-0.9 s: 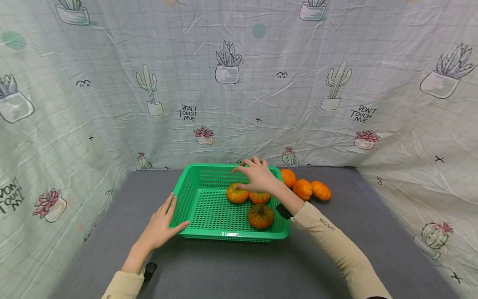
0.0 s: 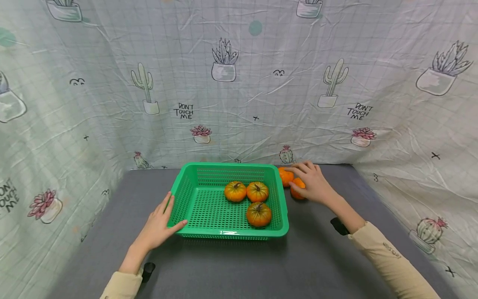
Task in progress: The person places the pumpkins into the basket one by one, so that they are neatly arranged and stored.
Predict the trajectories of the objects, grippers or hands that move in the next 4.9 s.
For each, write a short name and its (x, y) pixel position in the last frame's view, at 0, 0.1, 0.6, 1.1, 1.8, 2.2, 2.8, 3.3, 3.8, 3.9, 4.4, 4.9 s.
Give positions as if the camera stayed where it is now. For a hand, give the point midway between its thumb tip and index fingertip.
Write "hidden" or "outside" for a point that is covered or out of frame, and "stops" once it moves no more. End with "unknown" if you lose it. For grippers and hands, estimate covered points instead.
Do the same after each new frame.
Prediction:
small orange pumpkin: (318, 188) (318, 188) (318, 188) (319, 188) (319, 189) (318, 189) (325, 188) (330, 191) (330, 191) (330, 192) (329, 191) (325, 191)
right hand: (286, 177) (294, 178) (310, 186) (316, 189) (316, 188) (315, 189) (322, 190) (326, 192) (326, 192) (326, 193) (326, 192) (321, 192)

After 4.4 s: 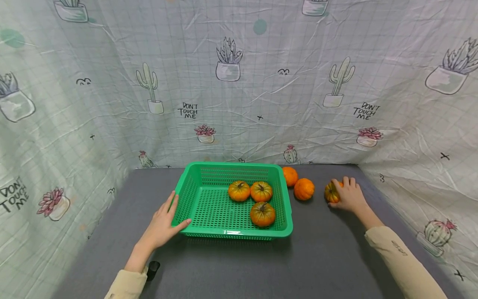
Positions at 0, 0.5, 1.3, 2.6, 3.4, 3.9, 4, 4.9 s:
small orange pumpkin: (334, 192) (330, 192) (306, 189) (257, 192) (232, 199) (234, 205) (234, 207) (236, 212)
right hand: (330, 193) (326, 193) (302, 188) (251, 193) (228, 202) (230, 208) stops

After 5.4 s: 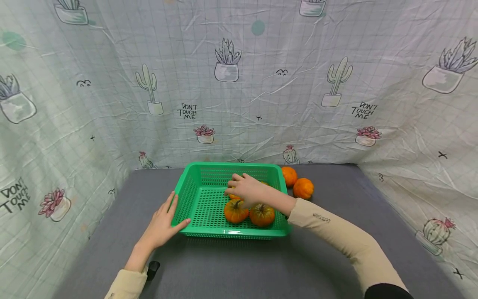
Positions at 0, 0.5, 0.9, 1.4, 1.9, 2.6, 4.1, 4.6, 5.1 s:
right hand: (231, 202) (241, 191) (261, 193) (285, 190) (300, 187) (305, 189) (312, 192) (305, 192) (305, 188)

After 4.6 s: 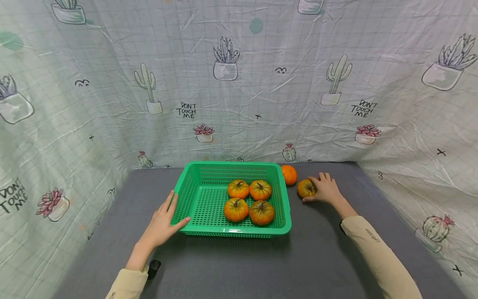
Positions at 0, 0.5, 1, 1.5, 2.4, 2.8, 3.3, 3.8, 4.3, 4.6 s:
small orange pumpkin: (307, 189) (307, 188) (307, 190) (307, 189) (306, 189) (304, 186) (297, 184) (288, 181) (269, 180) (257, 177)
right hand: (305, 190) (305, 186) (304, 186) (305, 185) (304, 187) (301, 185) (293, 183) (282, 181) (264, 180) (251, 178)

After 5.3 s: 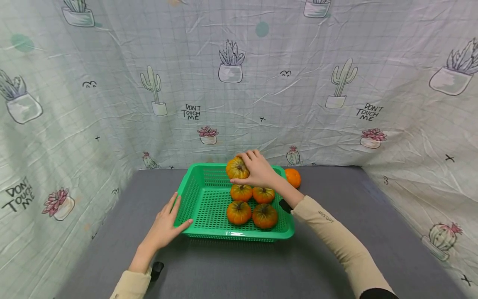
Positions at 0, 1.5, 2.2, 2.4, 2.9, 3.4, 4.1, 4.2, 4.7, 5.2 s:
small orange pumpkin: (238, 169) (220, 187) (219, 188) (219, 191) stops
right hand: (232, 169) (213, 186) (212, 187) (212, 188) (213, 188) (213, 187) (221, 184) (227, 183) (266, 185) (288, 188)

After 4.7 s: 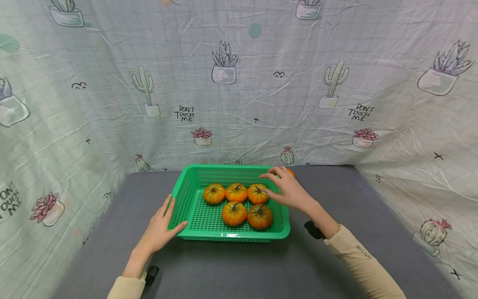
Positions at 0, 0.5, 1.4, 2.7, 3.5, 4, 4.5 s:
small orange pumpkin: (288, 175) (288, 175) (288, 175) (287, 178) (286, 179) (296, 179) (298, 181)
right hand: (260, 186) (283, 189) (293, 183) (287, 178) (284, 180) (295, 180) (294, 180)

